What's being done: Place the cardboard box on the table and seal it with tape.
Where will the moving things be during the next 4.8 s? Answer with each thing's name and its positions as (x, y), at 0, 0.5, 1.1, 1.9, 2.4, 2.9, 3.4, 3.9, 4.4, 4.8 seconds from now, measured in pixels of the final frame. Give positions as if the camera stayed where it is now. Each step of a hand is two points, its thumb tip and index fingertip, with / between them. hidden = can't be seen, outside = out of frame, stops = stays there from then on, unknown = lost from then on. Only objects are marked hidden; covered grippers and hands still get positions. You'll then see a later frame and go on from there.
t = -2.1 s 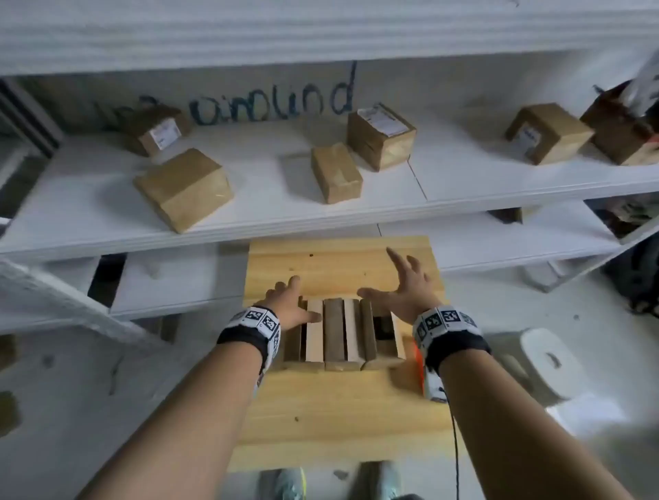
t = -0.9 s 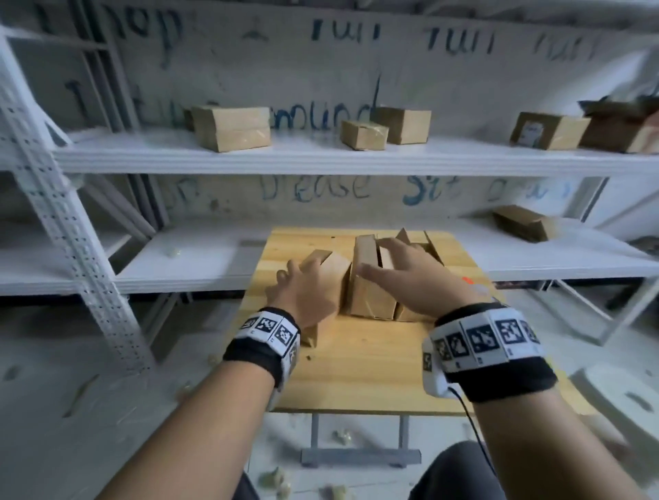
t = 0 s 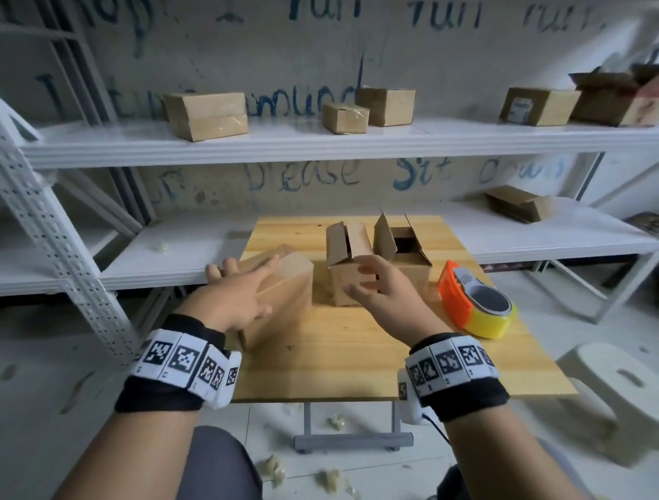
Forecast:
closed brown cardboard box: (276, 296) (368, 321) (375, 316) (372, 322) stops
orange tape dispenser with tape roll: (476, 302) (476, 302) (476, 302) (480, 293) (457, 268) (403, 270) (397, 267) (393, 270) (391, 273) (417, 275)
left hand: (268, 303)/(279, 248) (346, 344)/(381, 283) (363, 335)/(375, 297) (353, 333)/(363, 287) (351, 334)/(362, 288) (351, 331)/(361, 287) (349, 299)/(351, 283) (330, 278)/(319, 272) (312, 275)/(319, 281) (300, 286)/(300, 287)
right hand: (344, 283)/(354, 258) (397, 292)/(396, 274) (415, 293)/(411, 278) (514, 290)/(500, 304) (485, 260)/(487, 254) (416, 229)/(407, 242) (413, 223)/(410, 240) (404, 227)/(402, 240) (405, 231)/(402, 254) (426, 232)/(423, 251)

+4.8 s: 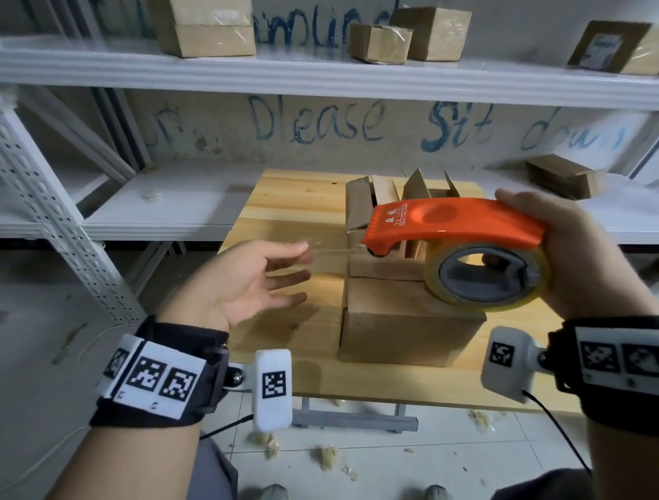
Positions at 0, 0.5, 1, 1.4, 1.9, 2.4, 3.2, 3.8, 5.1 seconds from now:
orange tape dispenser with tape roll: (468, 249) (460, 252) (459, 253) (456, 251) stops
left hand: (310, 252)/(310, 253) (321, 294)/(324, 304) (324, 297)/(320, 316) (339, 299)/(342, 321) (336, 303)/(330, 323) (345, 336)/(343, 306) (393, 331)/(378, 297) (389, 331)/(372, 317) (392, 323)/(371, 254)
right hand: (499, 189)/(490, 216) (484, 188)/(469, 215) (484, 187)/(471, 214) (482, 189)/(471, 201) (473, 187)/(461, 200) (480, 189)/(470, 203) (483, 189)/(467, 208) (484, 188)/(465, 206) (462, 196)/(454, 207)

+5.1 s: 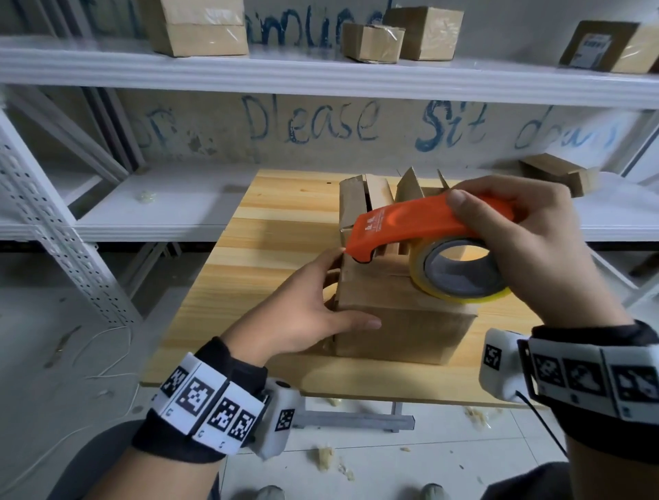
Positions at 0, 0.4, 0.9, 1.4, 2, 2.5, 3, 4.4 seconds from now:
closed brown cardboard box: (402, 311) (399, 312) (383, 308) (366, 303) stops
orange tape dispenser with tape roll: (445, 245) (453, 248) (475, 247) (506, 271) (505, 281) (533, 298) (535, 303) (477, 297)
left hand: (384, 321)/(364, 252) (374, 316)/(356, 251) (355, 318)/(342, 250) (338, 317)/(327, 244) (337, 317)/(327, 245) (333, 319)/(322, 244) (333, 319)/(324, 246) (351, 323)/(323, 241)
right hand: (453, 192)/(445, 203) (469, 199)/(456, 201) (489, 206)/(476, 202) (528, 242)/(516, 235) (546, 252)/(526, 248) (543, 261)/(530, 272) (556, 267)/(536, 274) (469, 264)/(477, 284)

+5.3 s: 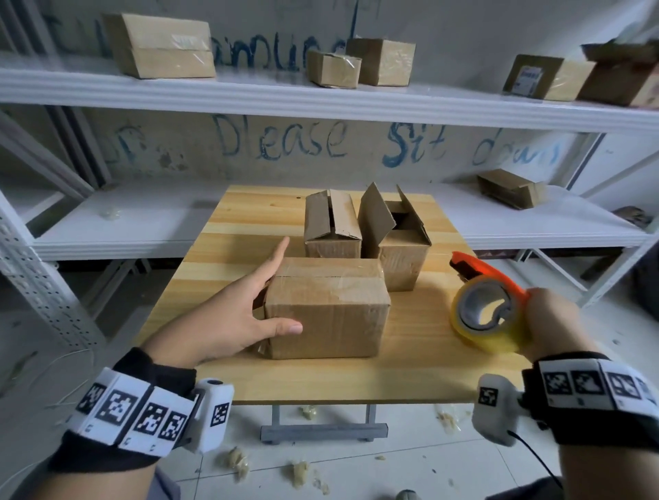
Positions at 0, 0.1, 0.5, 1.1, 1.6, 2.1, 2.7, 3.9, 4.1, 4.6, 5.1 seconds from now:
closed brown cardboard box: (327, 308) (329, 307) (329, 306) (331, 318) (328, 315) (332, 314) (322, 332) (329, 333) (328, 331) (328, 321) (324, 297)
orange tape dispenser with tape roll: (488, 304) (481, 301) (457, 310) (464, 315) stops
left hand: (304, 326)/(290, 234) (307, 325)/(308, 242) (304, 325)/(314, 254) (329, 267)/(282, 254) (309, 263)/(295, 292) (287, 253)/(286, 298) (358, 278)/(334, 232) (300, 258)/(273, 264) (289, 255)/(280, 289) (281, 249)/(271, 288) (272, 258)/(276, 259)
right hand: (509, 328)/(516, 314) (481, 333)/(507, 313) (461, 287)/(469, 313) (333, 268)/(375, 279) (347, 263)/(384, 276) (396, 271)/(390, 289) (320, 286)/(335, 237) (347, 268)/(369, 287) (355, 265)/(373, 284) (367, 261)/(369, 293) (370, 272)/(377, 258)

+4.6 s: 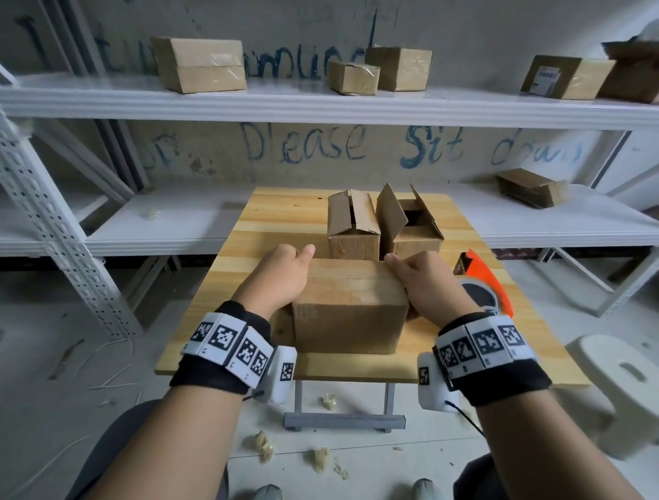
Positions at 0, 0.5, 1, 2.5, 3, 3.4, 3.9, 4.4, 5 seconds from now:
closed brown cardboard box: (350, 306) (347, 285) (343, 293) (346, 288) (347, 289) (352, 289) (352, 279) (361, 282) (364, 290)
orange tape dispenser with tape roll: (484, 289) (484, 289) (484, 289) (484, 289) (460, 289) (457, 289) (434, 275) (460, 246) (444, 212)
cardboard box with half-closed flaps: (353, 226) (353, 226) (353, 226) (353, 226) (353, 226) (353, 226) (353, 226) (343, 215) (332, 221)
left hand: (309, 242)/(299, 277) (301, 250)/(304, 252) (315, 309)/(300, 255) (320, 295)/(323, 240) (316, 303)/(317, 239) (322, 298)/(322, 245) (318, 279)/(325, 235) (337, 292)/(338, 256) (347, 310)/(357, 279)
right hand: (385, 253)/(388, 283) (388, 261)/(395, 251) (377, 306)/(383, 250) (413, 263)/(418, 247) (433, 308)/(486, 289) (434, 305)/(480, 286) (412, 279)/(459, 271) (440, 258)/(494, 239) (424, 261)/(479, 196)

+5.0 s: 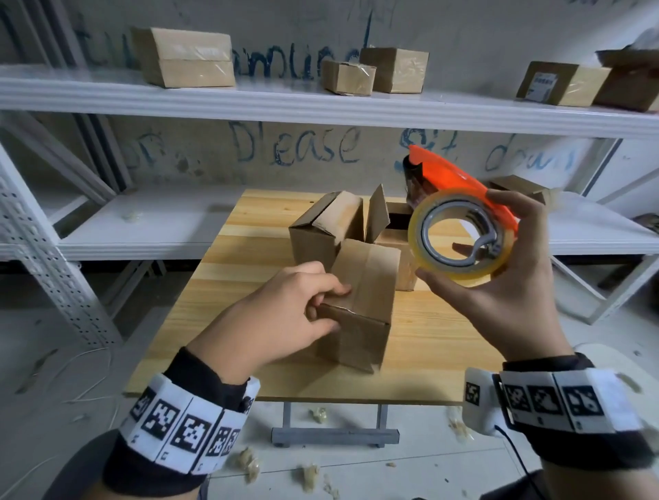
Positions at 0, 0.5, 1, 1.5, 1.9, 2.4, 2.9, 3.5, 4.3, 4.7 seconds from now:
orange tape dispenser with tape roll: (459, 221) (457, 223) (406, 252) (402, 269) (461, 286) (468, 313) (474, 319) (479, 327) (521, 340) (506, 353)
cardboard box with half-closed flaps: (325, 228) (324, 230) (340, 241) stops
left hand: (340, 326)/(351, 291) (357, 329)/(357, 299) (357, 252)/(300, 196) (389, 299)/(340, 223) (346, 289)/(321, 215) (357, 288)/(359, 248) (361, 295)/(368, 272) (350, 295)/(340, 304) (313, 297)/(308, 302) (310, 306)/(307, 311)
right hand: (426, 273)/(487, 202) (428, 285)/(480, 199) (405, 324)/(424, 218) (459, 216)/(422, 213) (516, 226)/(472, 229) (516, 248)/(471, 251) (519, 255)/(472, 260) (517, 269)/(479, 266) (550, 303)/(520, 291) (539, 321)/(503, 302)

